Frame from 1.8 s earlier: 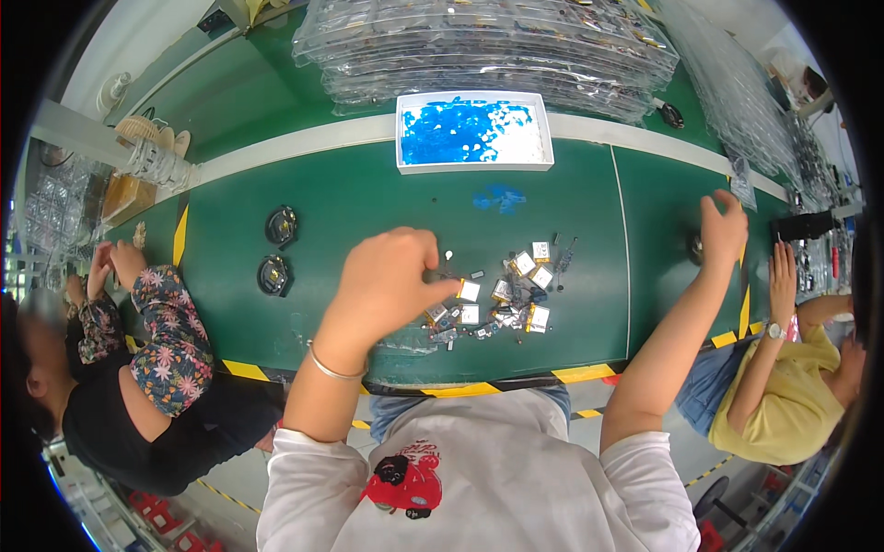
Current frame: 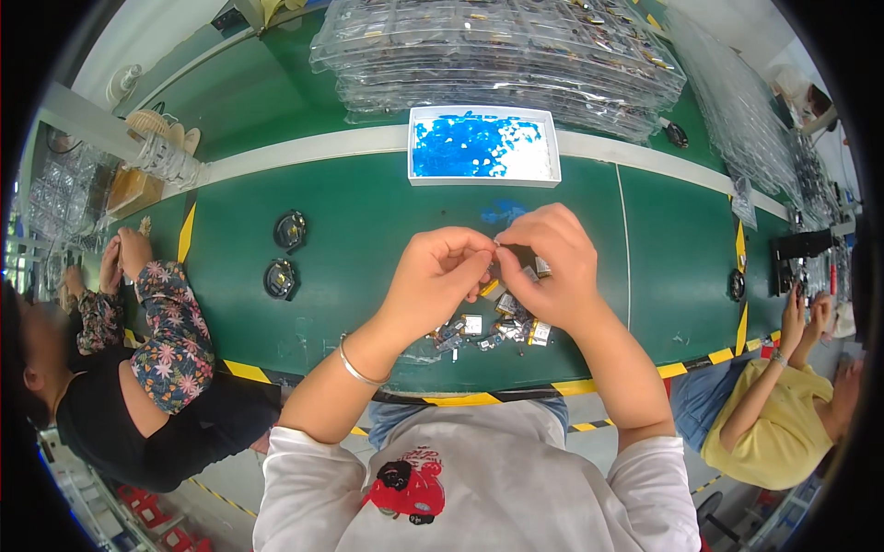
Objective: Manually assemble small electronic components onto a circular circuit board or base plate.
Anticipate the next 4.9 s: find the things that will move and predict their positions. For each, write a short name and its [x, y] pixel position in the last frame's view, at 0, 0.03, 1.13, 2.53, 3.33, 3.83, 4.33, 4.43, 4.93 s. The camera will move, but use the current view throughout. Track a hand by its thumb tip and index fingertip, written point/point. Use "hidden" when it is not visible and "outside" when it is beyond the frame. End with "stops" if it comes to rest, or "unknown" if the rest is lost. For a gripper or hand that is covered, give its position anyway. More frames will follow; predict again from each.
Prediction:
round black watch case: [290, 230] [290, 230] [290, 230] [482, 248] [465, 249] [465, 246] [472, 274] [471, 283] [457, 291]
small circuit module with battery and flex cable: [490, 283] [490, 283] [516, 249] [534, 266] [524, 265] [517, 233] [516, 245] [512, 250] [477, 246]
left hand: [489, 255]/[500, 257] [489, 256]/[500, 258] [441, 229]/[445, 216] [488, 245]/[494, 215] [480, 239]/[487, 226] [468, 231]/[485, 220] [483, 250]/[486, 249] [500, 266]/[496, 268] [491, 260]/[485, 281]
right hand: [508, 247]/[511, 239] [507, 250]/[510, 243] [521, 236]/[520, 226] [516, 252]/[522, 242] [507, 254]/[508, 244] [515, 241]/[512, 224] [521, 231]/[519, 229] [521, 230]/[521, 229] [517, 244]/[509, 236]

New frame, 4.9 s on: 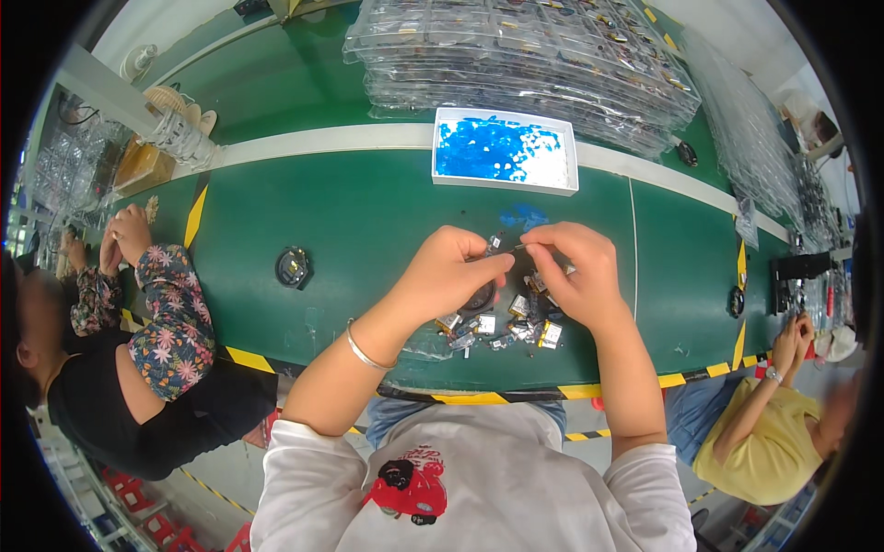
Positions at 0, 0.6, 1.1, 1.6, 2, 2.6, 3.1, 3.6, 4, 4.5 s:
round black watch case: [477, 290] [487, 264] [485, 266] [453, 244] [485, 260] [499, 255] [499, 256] [487, 255] [499, 275] [674, 246]
small circuit module with battery and flex cable: [496, 247] [487, 219] [487, 223] [448, 198] [488, 216] [512, 214] [510, 212] [490, 211] [518, 232] [595, 231]
left hand: [509, 263]/[501, 282] [503, 230]/[510, 231] [502, 236]/[509, 239] [468, 208]/[472, 213] [494, 236]/[507, 226] [506, 253]/[522, 226] [502, 243]/[517, 224] [495, 234]/[508, 231] [515, 263]/[525, 259] [471, 325]/[476, 300]
right hand: [535, 248]/[528, 240] [524, 246]/[524, 242] [523, 249]/[524, 241] [547, 224]/[541, 212] [519, 243]/[521, 230] [523, 246]/[525, 238] [523, 242]/[521, 235] [546, 233]/[539, 226] [527, 233]/[521, 221] [699, 228]/[695, 232]

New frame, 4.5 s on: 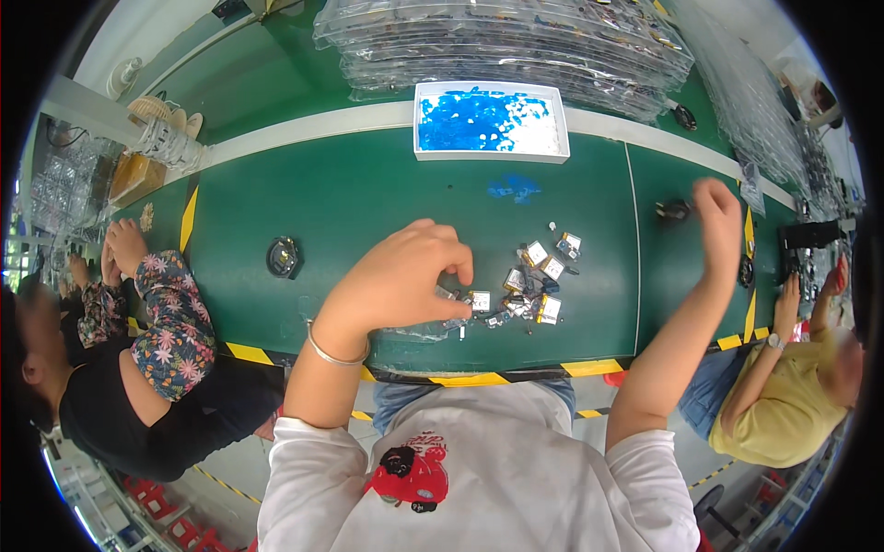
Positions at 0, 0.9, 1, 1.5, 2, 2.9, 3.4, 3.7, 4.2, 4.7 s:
round black watch case: [674, 211] [688, 222] stops
small circuit module with battery and flex cable: [590, 200] [699, 200] stops
small circuit module with battery and flex cable: [449, 294] [472, 220] [477, 223] [512, 245] [511, 249] [501, 245] [498, 245] [493, 245] [493, 238] [484, 223]
left hand: [463, 304]/[466, 278] [465, 198]/[460, 198] [464, 200]/[462, 192] [496, 241]/[506, 229] [491, 238]/[494, 230] [495, 239]/[496, 232] [496, 243]/[494, 236] [494, 244]/[495, 237] [486, 226]/[490, 217] [406, 210]/[412, 196]
right hand: [700, 192]/[696, 196] [491, 258]/[489, 232] [491, 254]/[481, 237] [520, 229]/[513, 216] [513, 222]/[507, 218] [503, 223]/[502, 210] [510, 222]/[507, 214] [509, 233]/[511, 227] [567, 157]/[562, 145] [506, 221]/[501, 208]

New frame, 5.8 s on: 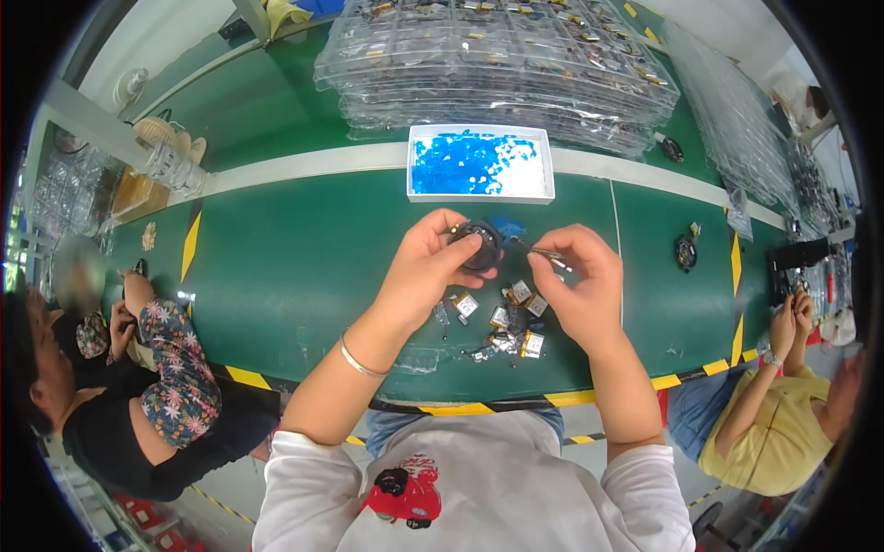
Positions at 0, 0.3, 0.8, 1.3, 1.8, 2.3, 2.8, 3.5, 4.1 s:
round black watch case: [477, 247] [489, 258] [489, 260] [487, 261] [486, 261] [478, 266] [479, 276] [483, 288] [474, 275]
small circuit module with battery and flex cable: [548, 255] [548, 268] [540, 281] [538, 282] [535, 280] [511, 241] [513, 248] [499, 248] [480, 231]
left hand: [478, 242]/[483, 231] [485, 250]/[491, 227] [496, 260]/[508, 238] [490, 261]/[503, 238] [498, 263]/[508, 246] [489, 257]/[498, 251] [487, 265]/[492, 261] [511, 264]/[517, 271] [496, 237]/[504, 246]
right hand: [536, 257]/[541, 247] [530, 261]/[533, 251] [522, 269]/[527, 262] [519, 271]/[523, 264] [520, 267]/[522, 259] [517, 251]/[517, 249] [523, 275]/[519, 244] [526, 254]/[516, 239] [519, 251]/[515, 246]

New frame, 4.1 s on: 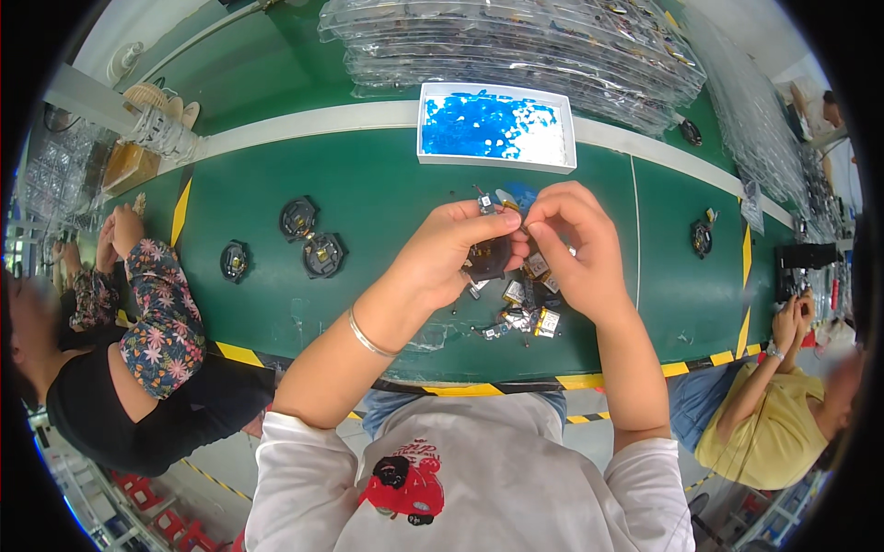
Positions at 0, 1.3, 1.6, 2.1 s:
round black watch case: [488, 254] [506, 230] [510, 233] [514, 230]
small circuit module with battery and flex cable: [495, 203] [523, 195] [525, 190] [530, 191]
left hand: [512, 212]/[518, 220] [503, 223]/[512, 204] [511, 230]/[522, 204] [517, 230]/[524, 199]

